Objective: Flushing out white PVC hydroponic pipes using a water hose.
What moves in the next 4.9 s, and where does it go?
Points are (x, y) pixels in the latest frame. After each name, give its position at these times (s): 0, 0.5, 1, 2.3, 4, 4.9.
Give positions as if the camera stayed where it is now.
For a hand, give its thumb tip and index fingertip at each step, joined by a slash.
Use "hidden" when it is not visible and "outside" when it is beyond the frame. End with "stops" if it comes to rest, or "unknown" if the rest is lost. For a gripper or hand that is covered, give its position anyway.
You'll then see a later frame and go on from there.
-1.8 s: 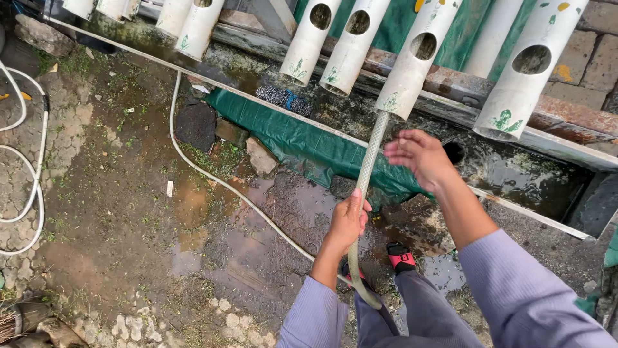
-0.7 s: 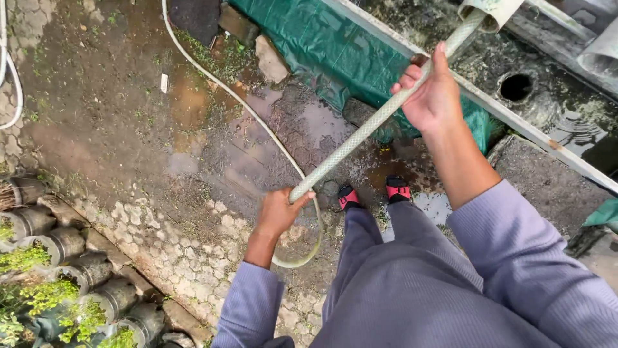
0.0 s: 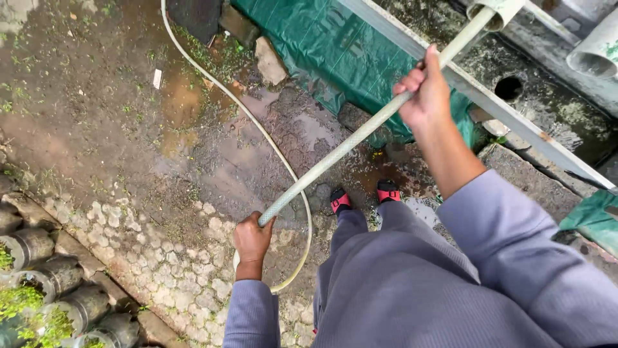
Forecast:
pale green braided water hose: (309, 179) (324, 171) (325, 171) (356, 186) hidden (357, 186)
left hand: (274, 216)/(263, 220) (295, 194)/(286, 193) (312, 188)/(303, 180) (343, 204)/(328, 205) unknown
right hand: (438, 47)/(425, 70) (445, 50)/(431, 71) (382, 101)/(373, 110) (441, 78)/(436, 93) outside (500, 9)/(474, 25)

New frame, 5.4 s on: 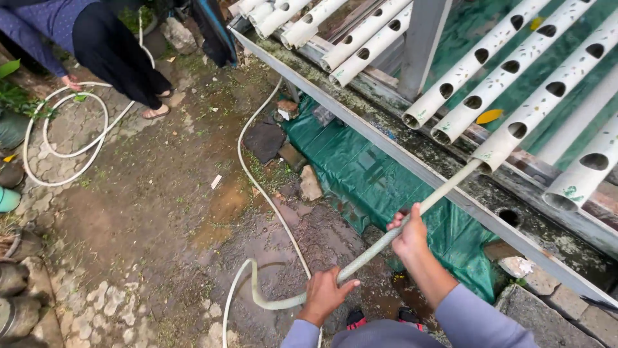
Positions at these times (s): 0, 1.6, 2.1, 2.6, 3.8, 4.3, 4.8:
pale green braided water hose: (357, 263) (356, 254) (372, 241) (358, 252) (342, 259) (350, 263) (353, 268)
right hand: (420, 203)/(405, 212) (451, 176)/(438, 188) (425, 184)/(415, 198) (413, 196)/(404, 209) (471, 171)/(460, 178) (409, 192)/(404, 203) (428, 199)/(421, 211)

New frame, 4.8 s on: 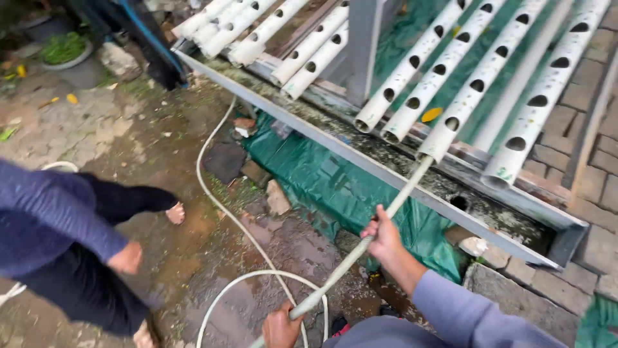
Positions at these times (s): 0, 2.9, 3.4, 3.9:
pale green braided water hose: (323, 289) (325, 260) stops
right hand: (380, 206)/(376, 218) (353, 220)/(342, 234) (360, 209)/(351, 222) (379, 196)/(366, 209)

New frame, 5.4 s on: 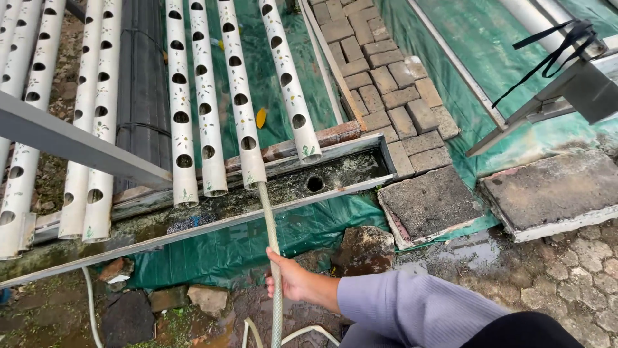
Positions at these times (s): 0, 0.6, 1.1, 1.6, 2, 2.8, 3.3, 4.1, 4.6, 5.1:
pale green braided water hose: (277, 314) (287, 313) outside outside outside outside outside outside (283, 345) (277, 299)
right hand: (268, 252)/(269, 276) (283, 243)/(283, 263) (254, 280)/(261, 296) (254, 284)/(260, 298) (270, 241)/(274, 258) (255, 285)/(264, 294) (256, 273)/(264, 281) (265, 263)/(270, 271) (268, 268)/(274, 277) (265, 258)/(273, 267)

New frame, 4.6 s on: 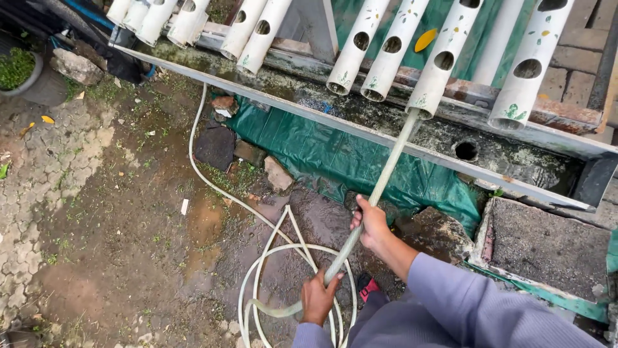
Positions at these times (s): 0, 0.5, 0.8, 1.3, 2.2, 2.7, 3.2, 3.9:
pale green braided water hose: (342, 257) (361, 221) (353, 245) (360, 258) (353, 263) (345, 252) (338, 248) (343, 263)
left hand: (342, 278)/(326, 283) (363, 230)/(356, 226) (355, 257)/(344, 259) (354, 278)/(343, 283) (358, 276)/(351, 276) (352, 267)/(342, 273) (347, 263)/(336, 270) (343, 284)/(335, 290)
right hand: (363, 188)/(364, 200) (370, 179)/(372, 191) (402, 145)/(400, 158) (402, 149)/(404, 159) (356, 202)/(360, 213) (348, 203)/(351, 211) (346, 201)/(351, 211) (356, 198)/(357, 209)

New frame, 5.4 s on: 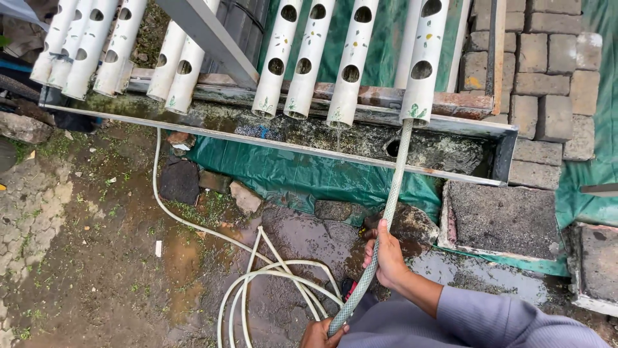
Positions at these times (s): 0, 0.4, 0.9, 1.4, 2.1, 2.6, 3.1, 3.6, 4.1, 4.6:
pale green braided water hose: (357, 295) (356, 265) (364, 262) (356, 268) (356, 235) (355, 249) (343, 270) (360, 251) (360, 294) (372, 279)
left hand: (346, 327)/(339, 334) (353, 305)/(343, 305) (348, 289)/(340, 291) (337, 311)/(329, 317) (354, 234)/(350, 243) unknown
right hand: (385, 220)/(371, 236) (409, 166)/(392, 182) (403, 159)/(392, 176) (394, 166)/(388, 184) (330, 281)/(328, 282) (375, 164)/(373, 181) (379, 176)/(375, 188) (398, 138)/(387, 154) (385, 188)/(385, 202) (385, 209)/(384, 218)

